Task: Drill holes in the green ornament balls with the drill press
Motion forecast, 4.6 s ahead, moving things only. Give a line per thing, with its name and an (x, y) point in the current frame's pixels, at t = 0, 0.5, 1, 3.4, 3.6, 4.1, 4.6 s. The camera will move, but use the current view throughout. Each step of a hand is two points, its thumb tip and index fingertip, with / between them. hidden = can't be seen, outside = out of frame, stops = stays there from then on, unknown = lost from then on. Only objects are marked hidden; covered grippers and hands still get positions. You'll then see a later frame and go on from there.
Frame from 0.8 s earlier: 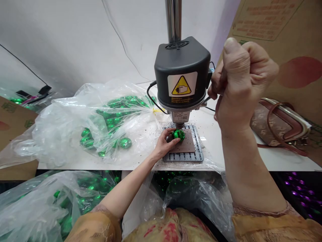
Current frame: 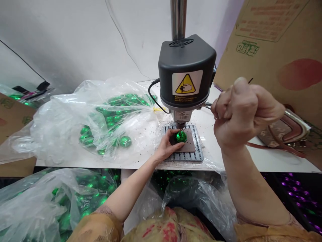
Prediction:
green ornament ball: (125, 141) (125, 141) (125, 141) hidden (125, 133) (141, 140) (171, 142)
left hand: (185, 143)/(179, 132) (184, 144)/(179, 132) (184, 144)/(179, 132) (126, 138)/(126, 138) (132, 137)/(132, 131) (145, 143)/(144, 132) (173, 147)/(170, 134)
right hand: (236, 83)/(237, 118) (226, 110)/(235, 130) (219, 123)/(231, 138) (240, 69)/(235, 103) (239, 68)/(233, 102) (239, 70)/(232, 102) (240, 70)/(238, 107)

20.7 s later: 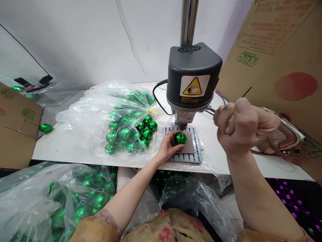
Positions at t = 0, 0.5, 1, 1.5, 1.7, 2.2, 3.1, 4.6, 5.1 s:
drill press feed lever with red knob: (214, 112) (213, 113) (212, 115) (217, 106) (217, 107) (214, 107) (219, 105) (219, 106) (215, 110)
green ornament ball: (181, 138) (181, 139) (181, 138) (174, 144) (172, 181) hidden hidden hidden hidden
green ornament ball: (147, 134) (147, 134) (147, 134) (147, 134) (147, 134) (147, 134) (177, 136) (181, 138) (182, 138)
left hand: (185, 145)/(180, 132) (185, 145)/(181, 133) (185, 145)/(181, 132) (180, 150)/(173, 139) (175, 186)/(174, 176) (165, 164)/(170, 164) (177, 136)/(173, 130) (185, 144)/(180, 133) (186, 144)/(180, 133)
right hand: (236, 103)/(234, 133) (223, 121)/(231, 139) (213, 131)/(228, 145) (236, 72)/(234, 106) (241, 71)/(235, 106) (242, 72)/(236, 107) (245, 70)/(239, 106) (241, 77)/(239, 111) (228, 111)/(237, 133)

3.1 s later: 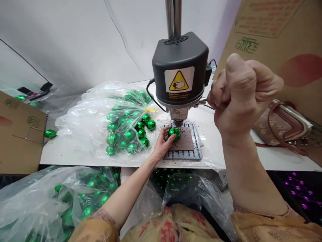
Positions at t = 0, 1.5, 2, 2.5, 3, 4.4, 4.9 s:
drill press feed lever with red knob: (208, 100) (209, 100) (206, 105) (206, 108) (205, 108) (206, 101) (207, 101)
green ornament ball: (151, 125) (151, 125) (151, 125) (151, 125) (151, 125) (151, 125) (161, 126)
left hand: (175, 134)/(171, 128) (184, 141)/(178, 130) (185, 141)/(179, 130) (185, 141)/(179, 131) (185, 141)/(178, 131) (166, 145)/(166, 147) (163, 125)/(159, 120)
right hand: (232, 59)/(229, 99) (228, 66)/(230, 105) (219, 105)/(231, 128) (213, 119)/(227, 136) (211, 117)/(228, 135) (232, 66)/(228, 103) (229, 67)/(228, 106)

